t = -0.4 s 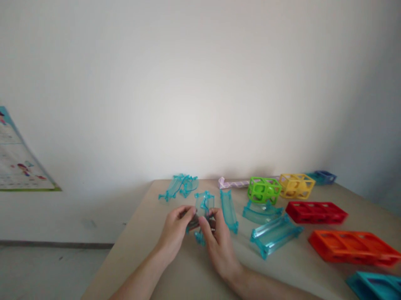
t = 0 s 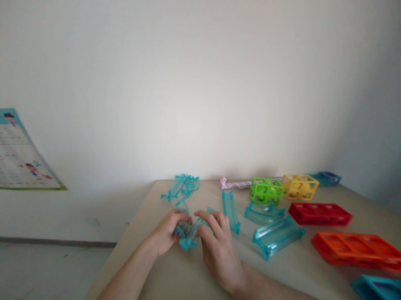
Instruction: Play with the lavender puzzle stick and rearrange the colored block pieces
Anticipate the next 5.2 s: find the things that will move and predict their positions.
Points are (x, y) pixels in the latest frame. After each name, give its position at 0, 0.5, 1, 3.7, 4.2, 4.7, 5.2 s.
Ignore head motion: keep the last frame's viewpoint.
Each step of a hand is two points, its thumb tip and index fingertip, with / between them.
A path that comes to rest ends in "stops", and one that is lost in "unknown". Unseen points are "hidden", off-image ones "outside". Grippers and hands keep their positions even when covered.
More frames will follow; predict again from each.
teal curved track piece: (182, 217) (179, 250) (186, 223) (209, 206) stops
teal curved track piece: (196, 230) (191, 246) (199, 229) (208, 202) stops
teal wavy track pieces: (175, 188) (175, 188) (175, 188) (177, 187) (177, 185) (193, 202) (199, 215)
teal curved track piece: (186, 184) (186, 184) (186, 184) (186, 184) (166, 173) (162, 186) (174, 191)
left hand: (192, 218)/(191, 218) (196, 223)/(196, 238) (193, 209)/(193, 220) (184, 189)/(188, 188) (169, 187)/(168, 190) (181, 198)/(182, 200) (191, 205)/(188, 208)
right hand: (206, 233)/(195, 238) (196, 252)/(189, 269) (200, 230)/(199, 223) unknown

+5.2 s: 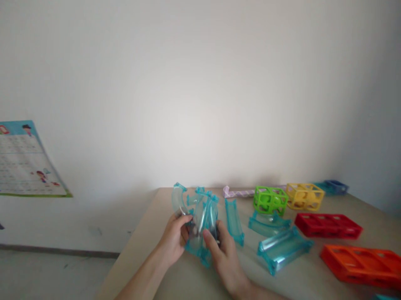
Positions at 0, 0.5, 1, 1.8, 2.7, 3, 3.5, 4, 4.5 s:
teal wavy track pieces: (202, 225) (199, 233) (195, 237) (197, 239) (186, 235) (188, 234) (192, 231) (197, 223) (196, 213)
teal curved track piece: (178, 200) (164, 208) (165, 211) (165, 211) (165, 211) (165, 211) (167, 204) (167, 200) (164, 198)
teal curved track piece: (199, 193) (199, 193) (199, 193) (199, 193) (199, 193) (199, 193) (199, 193) (193, 195) (177, 196)
left hand: (194, 214)/(192, 217) (171, 211)/(169, 219) (189, 211)/(189, 224) (193, 221)/(187, 237) (183, 215)/(182, 227) (185, 217)/(184, 220) (179, 204)/(176, 193) (185, 202)/(184, 195) (178, 202)/(174, 200)
right hand: (205, 231)/(207, 236) (205, 232)/(203, 239) (201, 234)/(201, 242) (199, 237)/(202, 246) (192, 250)/(194, 222) (194, 249)/(195, 224) (184, 272)/(184, 229) (191, 258)/(186, 229) (192, 266)/(184, 232)

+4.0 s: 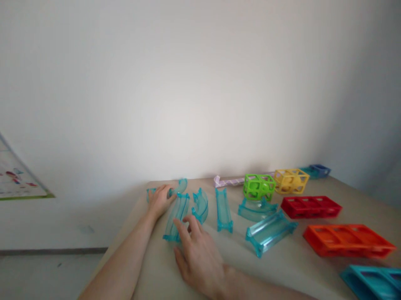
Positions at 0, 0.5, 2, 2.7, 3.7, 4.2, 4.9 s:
teal wavy track pieces: (177, 217) (178, 206) (180, 200) stops
teal curved track piece: (154, 194) (152, 191) (161, 203) (192, 210) (180, 240) (157, 206) (161, 200)
teal curved track piece: (180, 187) (163, 189) (166, 209) (196, 207) (184, 242) (157, 210) (162, 197)
left hand: (175, 194)/(174, 188) (167, 195)/(163, 193) (166, 216)/(169, 204) (195, 232)/(197, 222) (179, 212)/(189, 212) (146, 195)/(153, 196) (162, 205)/(157, 209)
right hand: (178, 250)/(173, 222) (180, 258)/(171, 225) (171, 275)/(167, 268) (193, 226)/(190, 220) (190, 223)/(188, 236) (191, 224)/(182, 245) (210, 183)/(207, 180)

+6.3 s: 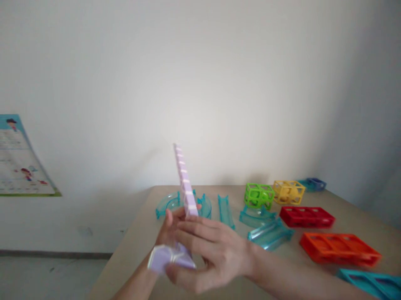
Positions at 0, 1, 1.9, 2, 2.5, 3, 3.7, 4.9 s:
lavender puzzle stick: (187, 196) (176, 203) (183, 209) (172, 198) (165, 197) (173, 206) (174, 202) (173, 195)
right hand: (184, 261)/(171, 261) (201, 251)/(192, 273) (207, 240)/(198, 254) (208, 236)/(200, 246) (208, 229)/(199, 236) (214, 223)/(217, 264) (210, 231)/(198, 239) (209, 227)/(197, 231)

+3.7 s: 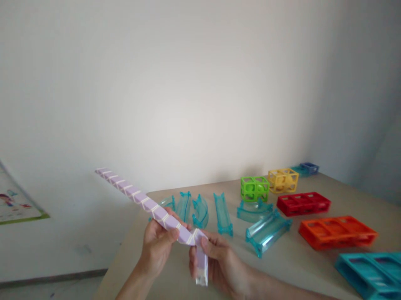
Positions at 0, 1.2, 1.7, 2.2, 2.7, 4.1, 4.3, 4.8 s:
lavender puzzle stick: (158, 212) (159, 203) (136, 208) (166, 214) (161, 238) (182, 273) (183, 266) (193, 268)
left hand: (176, 229)/(172, 215) (187, 232)/(180, 214) (186, 228)/(177, 217) (182, 231)/(179, 213) (157, 205)/(163, 210) (195, 229)/(205, 252) (196, 229)/(201, 256) (206, 244)/(201, 241)
right hand: (202, 237)/(191, 248) (203, 232)/(191, 238) (194, 242)/(194, 241) (197, 254)/(181, 274) (202, 292)/outside (209, 232)/(200, 226) (210, 231)/(200, 224) (217, 214)/(212, 200)

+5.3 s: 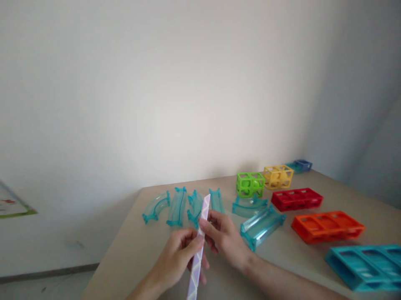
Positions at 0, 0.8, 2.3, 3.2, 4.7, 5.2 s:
lavender puzzle stick: (196, 267) (185, 275) (220, 280) (222, 279) (223, 278) (224, 284)
left hand: (204, 235)/(204, 248) (192, 223)/(183, 231) (186, 230)/(188, 242) (183, 238)/(187, 243) (184, 241)/(188, 230) (182, 242)/(188, 247)
right hand: (200, 217)/(202, 228) (195, 239)/(185, 225) (192, 238)/(194, 258) (199, 247)/(193, 267) (196, 241)/(185, 261) (192, 252)/(190, 279)

